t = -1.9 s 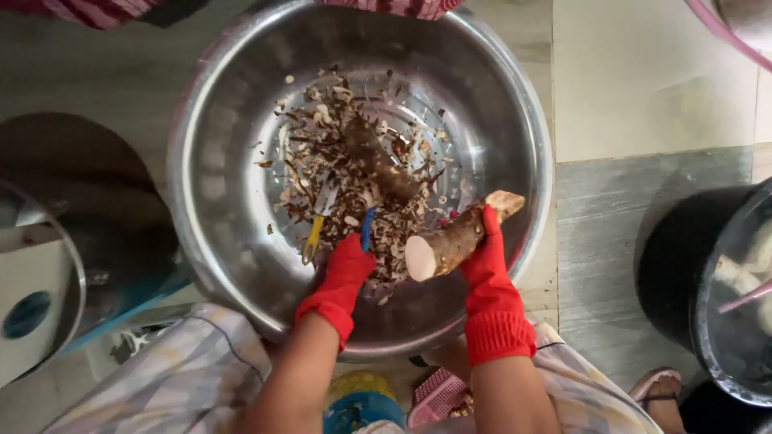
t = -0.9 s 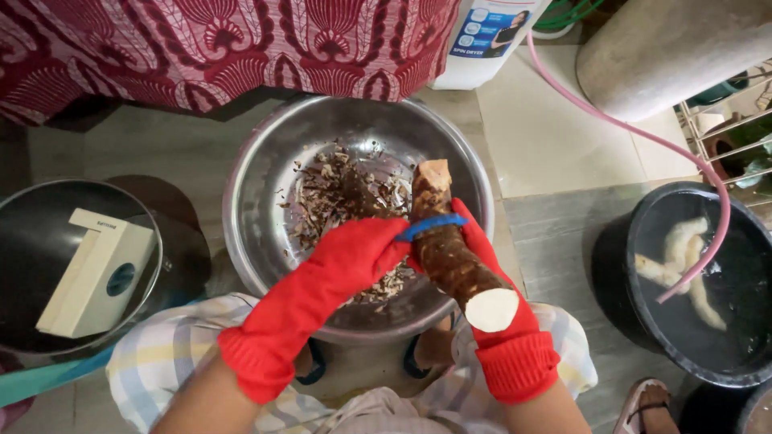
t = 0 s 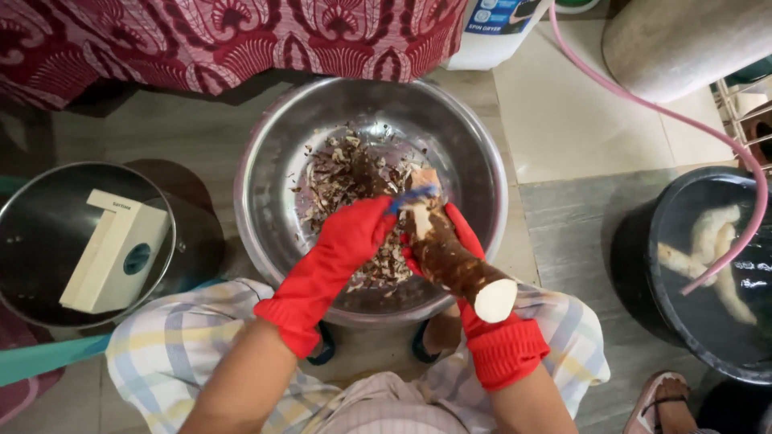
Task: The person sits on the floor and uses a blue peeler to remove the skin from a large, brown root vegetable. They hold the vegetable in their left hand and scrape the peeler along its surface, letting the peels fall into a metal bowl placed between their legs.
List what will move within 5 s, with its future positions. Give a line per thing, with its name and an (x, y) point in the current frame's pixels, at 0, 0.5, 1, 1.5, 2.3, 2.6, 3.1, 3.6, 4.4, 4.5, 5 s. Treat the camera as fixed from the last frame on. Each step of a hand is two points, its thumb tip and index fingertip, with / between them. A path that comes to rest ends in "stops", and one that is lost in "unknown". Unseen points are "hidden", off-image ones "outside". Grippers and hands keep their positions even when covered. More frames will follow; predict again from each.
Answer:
large brown cassava root: (449, 251) (436, 244) (431, 252) (425, 254) (434, 250) (425, 240) (429, 243) (429, 242) (424, 242) (423, 241) (428, 235)
blue peeler: (409, 198) (422, 235) (377, 168) (389, 173) (389, 175) (405, 194) (396, 178) (392, 183) (421, 238) (418, 227) (396, 178)
left hand: (390, 223)/(390, 204) (400, 254)/(393, 242) (372, 188)/(363, 176) (380, 197)/(371, 192) (381, 200)/(370, 196) (392, 219)/(386, 208) (389, 207)/(376, 208) (380, 206)/(377, 195) (403, 252)/(389, 247) (402, 242)/(385, 234) (378, 201)/(381, 201)
right hand: (448, 199)/(409, 214) (447, 200)/(411, 215) (443, 206)/(411, 222) (430, 208)/(406, 222) (428, 280)/(432, 206) (429, 206)/(413, 215) (442, 218)/(413, 209) (461, 214)/(433, 216) (438, 206)/(414, 218) (437, 210)/(418, 221) (443, 204)/(418, 213)

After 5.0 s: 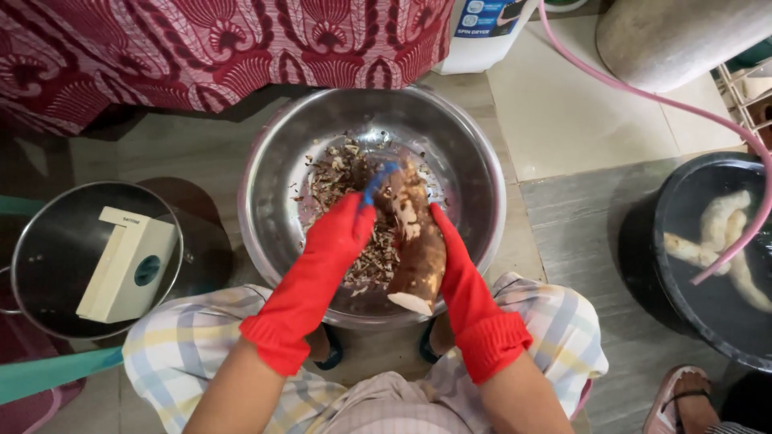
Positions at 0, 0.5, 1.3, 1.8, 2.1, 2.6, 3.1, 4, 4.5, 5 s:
large brown cassava root: (417, 236) (422, 246) (419, 243) (420, 243) (423, 243) (415, 250) (412, 251) (412, 252) (407, 245) (419, 242)
blue peeler: (379, 182) (401, 192) (413, 231) (410, 211) (386, 172) (372, 166) (400, 200) (415, 244) (367, 162) (422, 249)
left hand: (361, 206)/(367, 207) (385, 213)/(371, 212) (394, 247)/(380, 247) (393, 231)/(380, 229) (382, 206)/(370, 200) (363, 183)/(351, 178) (382, 222)/(374, 214) (394, 259)/(385, 251) (366, 186)/(356, 182) (402, 265)/(387, 258)
right hand: (428, 204)/(406, 215) (448, 214)/(413, 221) (436, 208)/(410, 221) (429, 211)/(415, 212) (438, 212)/(413, 216) (427, 222)/(401, 229) (420, 215)/(398, 225) (420, 211)/(412, 224) (422, 209)/(405, 216) (438, 216)/(408, 217)

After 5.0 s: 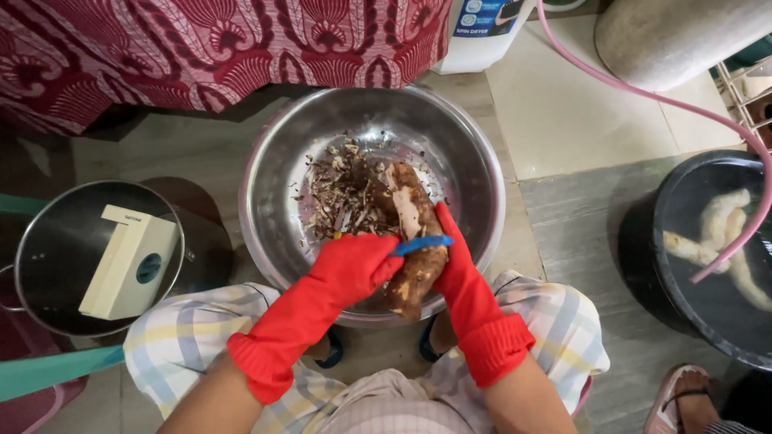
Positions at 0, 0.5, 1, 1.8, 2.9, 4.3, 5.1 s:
blue peeler: (421, 245) (430, 233) (426, 234) (406, 190) (360, 156) (401, 201) (399, 176)
left hand: (402, 261)/(386, 254) (411, 247)/(404, 235) (405, 251)/(398, 246) (397, 210)/(384, 214) (357, 181)/(348, 182) (385, 216)/(367, 224) (400, 198)/(388, 214)
right hand: (436, 213)/(407, 213) (456, 214)/(418, 206) (452, 199)/(409, 213) (442, 222)/(414, 216) (425, 228)/(406, 227) (440, 219)/(406, 224) (441, 238)/(417, 232)

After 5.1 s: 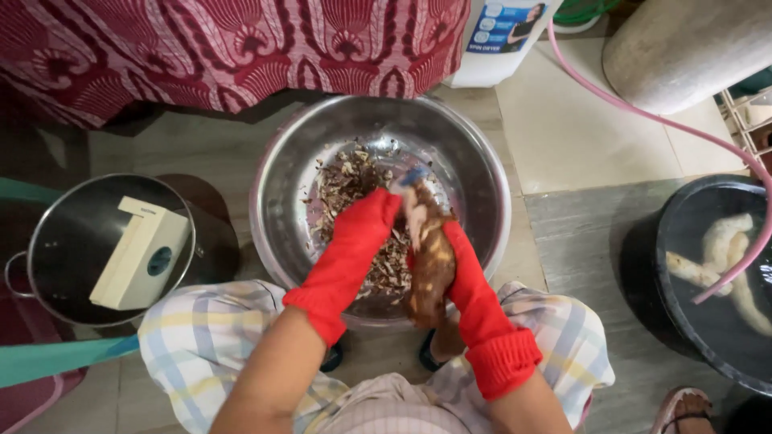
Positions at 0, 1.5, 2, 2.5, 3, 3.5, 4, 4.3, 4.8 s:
large brown cassava root: (429, 251) (423, 239) (429, 233) (418, 241) (412, 232) (404, 227) (411, 227) (413, 226) (405, 227)
blue peeler: (408, 181) (412, 188) (422, 221) (411, 175) (413, 240) (389, 149) (412, 193) (419, 236) (390, 153)
left hand: (408, 202)/(394, 218) (400, 209)/(385, 215) (404, 237)/(395, 249) (400, 190)/(381, 206) (396, 251)/(374, 260) (379, 166)/(363, 177) (400, 208)/(378, 220) (404, 248)/(384, 258) (380, 168)/(361, 181)
right hand: (445, 243)/(422, 236) (450, 209)/(424, 211) (455, 206)/(420, 207) (444, 223)/(422, 205) (443, 203)/(412, 211) (419, 216)/(404, 191) (430, 211)/(419, 192) (431, 213)/(409, 201) (427, 216)/(408, 190)

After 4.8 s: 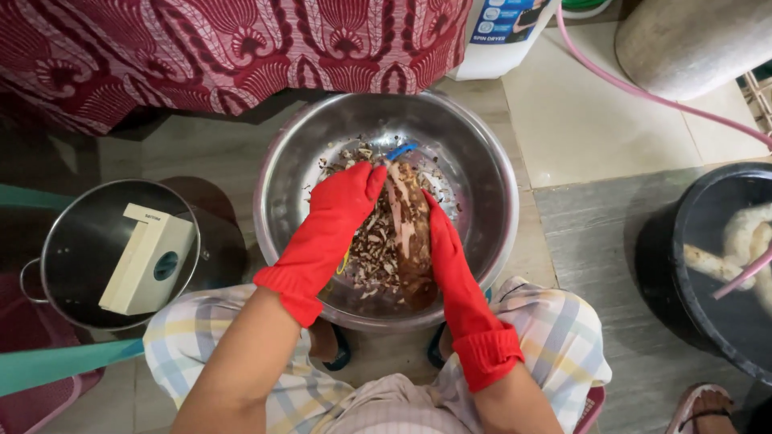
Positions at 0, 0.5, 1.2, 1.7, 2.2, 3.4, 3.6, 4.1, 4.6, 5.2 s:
large brown cassava root: (411, 231) (426, 225) (416, 231) (396, 205) (415, 202) (415, 200) (403, 205) (399, 207) (406, 202) (394, 212)
blue peeler: (397, 154) (431, 222) (395, 175) (360, 186) (379, 161) (412, 245) (381, 177) (388, 174) (398, 231) (374, 166)
left hand: (386, 171)/(368, 184) (419, 235)/(394, 250) (407, 192)/(393, 190) (397, 194)/(389, 196) (399, 189)/(385, 181) (391, 263)/(384, 256) (368, 213)/(364, 198) (367, 197)/(364, 181) (380, 263)/(381, 250) (368, 176)/(352, 181)
right hand: (433, 220)/(414, 193) (452, 217)/(446, 193) (437, 218)/(427, 198) (379, 275)/(406, 206) (384, 267)/(420, 208) (396, 270)/(419, 213) (385, 270)/(416, 214) (384, 268)/(417, 205) (385, 268)/(421, 207) (392, 268)/(413, 206)

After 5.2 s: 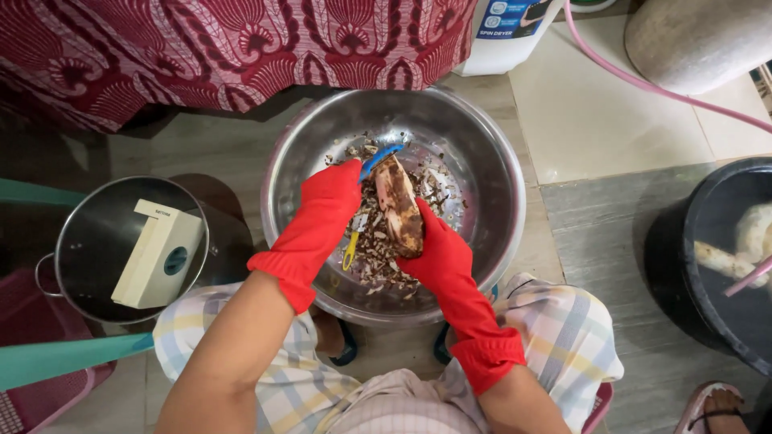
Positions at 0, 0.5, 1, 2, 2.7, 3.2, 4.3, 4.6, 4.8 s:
large brown cassava root: (399, 205) (401, 205) (406, 204) (391, 213) (386, 216) (388, 212) (408, 201) (402, 207) (405, 202)
blue peeler: (379, 159) (400, 215) (385, 208) (385, 191) (361, 173) (395, 206) (406, 238) (381, 169) (393, 182)
left hand: (373, 169)/(358, 174) (383, 233)/(374, 226) (370, 238)/(366, 231) (377, 203)/(358, 210) (347, 199)/(340, 191) (374, 247)/(367, 235) (390, 268)/(384, 262) (369, 196)/(361, 185) (378, 202)/(370, 201)

